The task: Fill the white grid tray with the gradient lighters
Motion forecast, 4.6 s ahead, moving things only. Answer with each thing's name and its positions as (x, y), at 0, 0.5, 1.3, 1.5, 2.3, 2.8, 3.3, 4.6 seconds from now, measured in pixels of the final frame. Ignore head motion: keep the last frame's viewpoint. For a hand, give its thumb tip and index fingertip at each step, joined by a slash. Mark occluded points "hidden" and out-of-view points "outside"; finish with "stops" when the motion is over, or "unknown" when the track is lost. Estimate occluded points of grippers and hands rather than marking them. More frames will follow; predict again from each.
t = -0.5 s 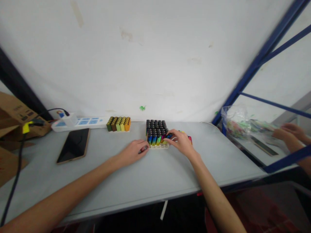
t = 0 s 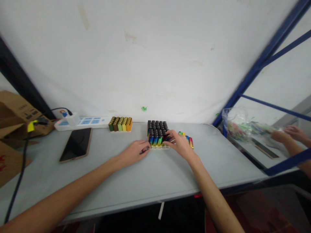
right hand: (164, 143)/(165, 135) (166, 140)/(166, 135) (168, 137)/(165, 137) (168, 136)/(167, 135) (169, 140)/(165, 137) (189, 131)/(190, 130) (177, 141)/(175, 136) (176, 136)/(175, 129)

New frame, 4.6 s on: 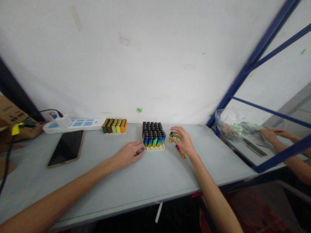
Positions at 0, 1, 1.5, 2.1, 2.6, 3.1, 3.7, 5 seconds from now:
green-yellow gradient lighter: (175, 137) (164, 140) stops
blue-yellow gradient lighter: hidden hidden hidden (178, 137) (176, 131) (167, 135) (147, 143) (146, 144)
green-yellow gradient lighter: hidden hidden (178, 139) (171, 139) stops
right hand: (170, 138)/(170, 130) (165, 142)/(165, 138) (178, 133)/(179, 132) (176, 140)/(176, 138) (173, 133)/(174, 130) (164, 138)/(165, 133) (151, 147)/(148, 144) (176, 136)/(175, 134)

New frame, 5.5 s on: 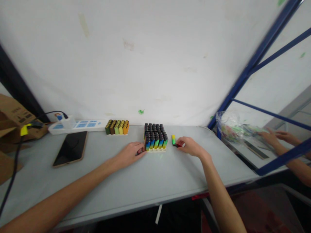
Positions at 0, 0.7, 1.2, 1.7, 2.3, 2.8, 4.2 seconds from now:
red-yellow gradient lighter: (179, 146) (161, 144) (153, 146) stops
right hand: (178, 149)/(177, 146) (160, 143)/(161, 139) (154, 146)/(154, 143) (156, 145)/(152, 140) (155, 147)/(150, 139) (167, 136)/(167, 135) (171, 144)/(173, 143)

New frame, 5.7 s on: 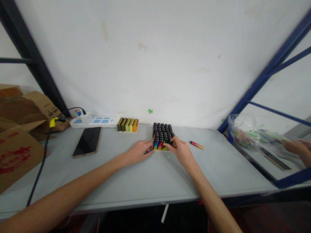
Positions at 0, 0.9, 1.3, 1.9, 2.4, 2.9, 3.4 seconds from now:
red-yellow gradient lighter: (197, 145) (197, 145) (197, 145) (197, 145) (195, 142) (189, 137) (173, 143)
right hand: (164, 144)/(170, 143) (161, 147)/(166, 148) (161, 146)/(166, 148) (163, 151)/(169, 155) (193, 144)/(192, 142) (186, 141)/(186, 138) (173, 145)/(176, 142)

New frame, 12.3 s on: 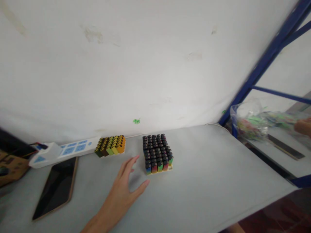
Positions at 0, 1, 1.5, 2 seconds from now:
white grid tray of gradient lighters: (158, 161) (154, 165) (153, 176) (150, 177)
blue-yellow gradient lighter: (148, 169) (146, 171) (143, 183) hidden
red-yellow gradient lighter: (154, 168) (152, 170) (149, 183) hidden
green-yellow gradient lighter: (160, 166) (158, 169) (156, 183) hidden
left hand: (144, 177)/(139, 156) (156, 174)/(146, 149) (156, 184)/(149, 158) (157, 188)/(153, 161)

